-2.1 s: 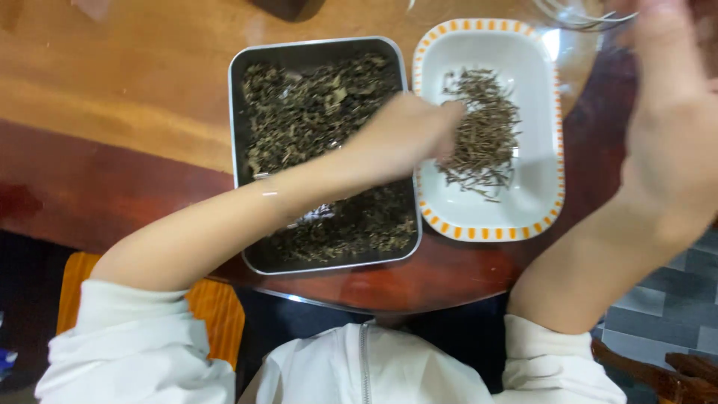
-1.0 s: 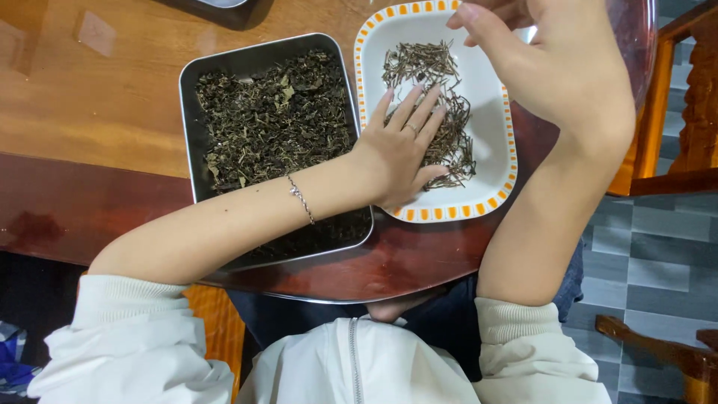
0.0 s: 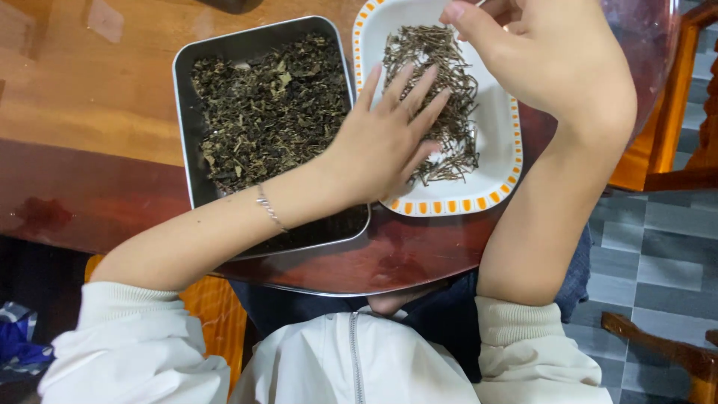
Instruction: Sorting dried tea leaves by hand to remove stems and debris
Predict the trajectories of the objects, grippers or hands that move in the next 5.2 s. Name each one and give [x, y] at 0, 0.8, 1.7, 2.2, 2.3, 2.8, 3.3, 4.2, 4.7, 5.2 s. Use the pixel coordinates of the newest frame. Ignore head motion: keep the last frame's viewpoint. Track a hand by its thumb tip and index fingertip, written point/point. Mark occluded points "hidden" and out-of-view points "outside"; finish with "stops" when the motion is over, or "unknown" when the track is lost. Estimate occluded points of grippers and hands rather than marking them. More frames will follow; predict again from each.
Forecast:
small clump of dried tea leaves: hidden hidden hidden hidden hidden [251, 152] [261, 179] [301, 169] [306, 171] [305, 174]
pile of brown tea stems: [434, 103] [382, 91] stops
left hand: [430, 150]/[445, 92] [220, 82]/[200, 5] [276, 154]/[283, 118] [261, 112]/[272, 93] [246, 98]/[259, 83] [205, 140]/[250, 110] [256, 160]/[271, 135] [279, 152]/[308, 116] [286, 155]/[318, 117] [292, 154]/[322, 118]
right hand: [457, 11]/[465, 25] [332, 118]/[310, 114] [322, 161]/[292, 139] [297, 204]/[273, 165] [295, 221]/[268, 173] [253, 172]/[244, 158] [247, 188]/[225, 169] [301, 163]/[297, 162] [343, 126]/[331, 122] [302, 174]/[299, 172]

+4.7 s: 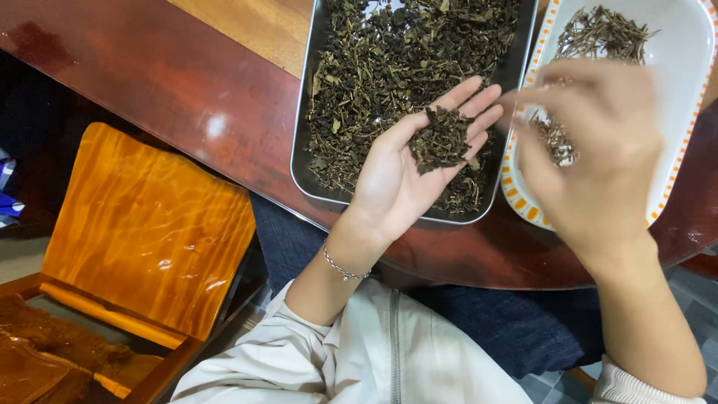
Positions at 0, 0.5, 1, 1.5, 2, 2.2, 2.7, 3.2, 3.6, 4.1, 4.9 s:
left hand: [435, 114]/[478, 81] [440, 115]/[481, 84] [439, 113]/[484, 83] [441, 117]/[485, 92] [429, 116]/[471, 81] [437, 115]/[482, 87] [433, 114]/[478, 86] [434, 115]/[478, 88] [433, 116]/[480, 89] [435, 119]/[482, 91] [442, 120]/[491, 96]
right hand: [525, 107]/[521, 99] [451, 145]/[452, 141] [475, 136]/[476, 141] [500, 119]/[498, 126] [503, 142]/[504, 137] [457, 169]/[455, 155] [477, 143]/[478, 148] [480, 160]/[492, 158] [480, 154]/[487, 156] [586, 100]/[589, 109] [477, 151]/[485, 159]

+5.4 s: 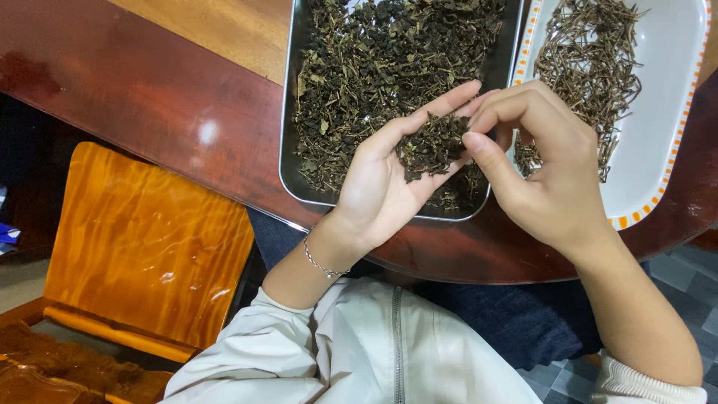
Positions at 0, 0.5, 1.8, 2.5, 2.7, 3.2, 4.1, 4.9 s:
right hand: [471, 130]/[479, 135] [491, 135]/[480, 133] [450, 168]/[452, 147] [451, 159]/[456, 157] [457, 155]/[462, 151] [469, 141]/[470, 142] [467, 166]/[468, 159] [455, 164]/[455, 158]

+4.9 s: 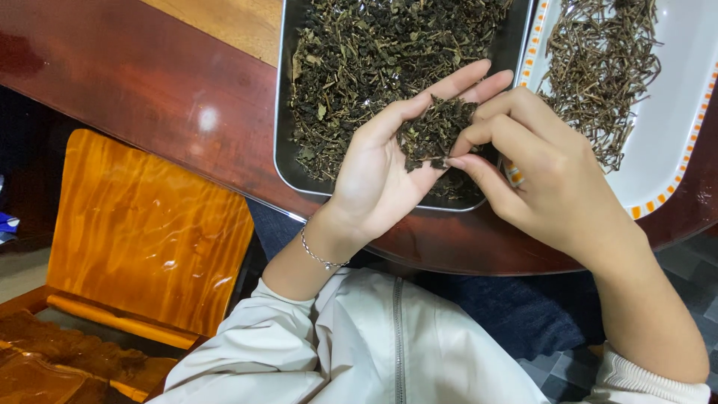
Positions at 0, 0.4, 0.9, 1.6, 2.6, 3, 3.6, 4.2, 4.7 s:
left hand: [429, 95]/[485, 65] [430, 95]/[486, 66] [431, 98]/[486, 67] [430, 98]/[483, 66] [430, 97]/[484, 68] [425, 96]/[479, 63] [428, 98]/[482, 66] [440, 101]/[495, 75] [439, 100]/[498, 74]
right hand: [460, 153]/[460, 148] [499, 129]/[502, 139] [547, 114]/[537, 132] [494, 144]/[501, 143] [441, 167]/[445, 159] [444, 159]/[449, 154] [633, 90]/[639, 76] [474, 139]/[473, 138] [473, 132]/[479, 136]

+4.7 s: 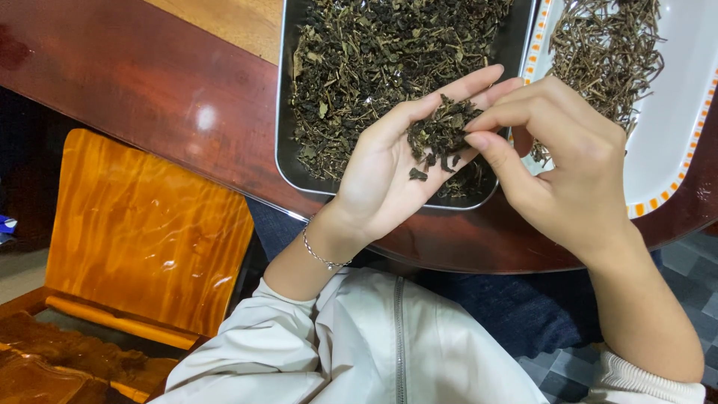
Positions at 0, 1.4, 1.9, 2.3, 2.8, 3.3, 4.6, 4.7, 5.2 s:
small clump of dried tea leaves: [441, 134] [450, 138] [451, 139] [445, 146] [440, 147] [456, 149] [450, 156] [451, 155] [455, 151]
left hand: [440, 95]/[499, 69] [445, 101]/[504, 78] [445, 102]/[509, 80] [450, 105]/[503, 84] [447, 106]/[504, 84] [453, 112]/[504, 94] [462, 114]/[507, 95] [459, 112]/[508, 93] [457, 111]/[513, 92]
right hand: [474, 128]/[480, 132] [513, 121]/[521, 122] [609, 85]/[621, 93] [489, 130]/[471, 125] [464, 135]/[468, 135] [493, 107]/[493, 105] [479, 138]/[486, 132] [482, 135]/[488, 136] [502, 120]/[510, 114]

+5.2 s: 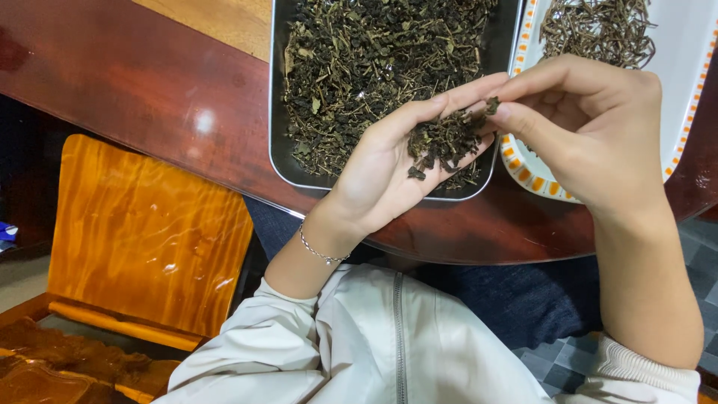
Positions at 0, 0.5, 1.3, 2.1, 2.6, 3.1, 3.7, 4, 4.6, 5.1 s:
small clump of dried tea leaves: [444, 140] [442, 139] [443, 145] [435, 143] [434, 141] [435, 141] [435, 139] [437, 139] [431, 153] [439, 146]
left hand: [444, 99]/[500, 79] [441, 96]/[503, 76] [443, 100]/[498, 84] [435, 93]/[500, 77] [434, 94]/[494, 79] [435, 92]/[494, 78] [434, 89]/[495, 77] [434, 91]/[497, 76] [430, 91]/[493, 88] [432, 99]/[480, 91]
right hand: [490, 108]/[498, 102] [526, 90]/[529, 80] [485, 114]/[488, 113] [452, 157]/[460, 142] [456, 141]/[465, 132] [456, 142]/[460, 134] [471, 128]/[478, 135] [478, 117]/[482, 119] [446, 122]/[436, 116] [473, 112]/[474, 116]

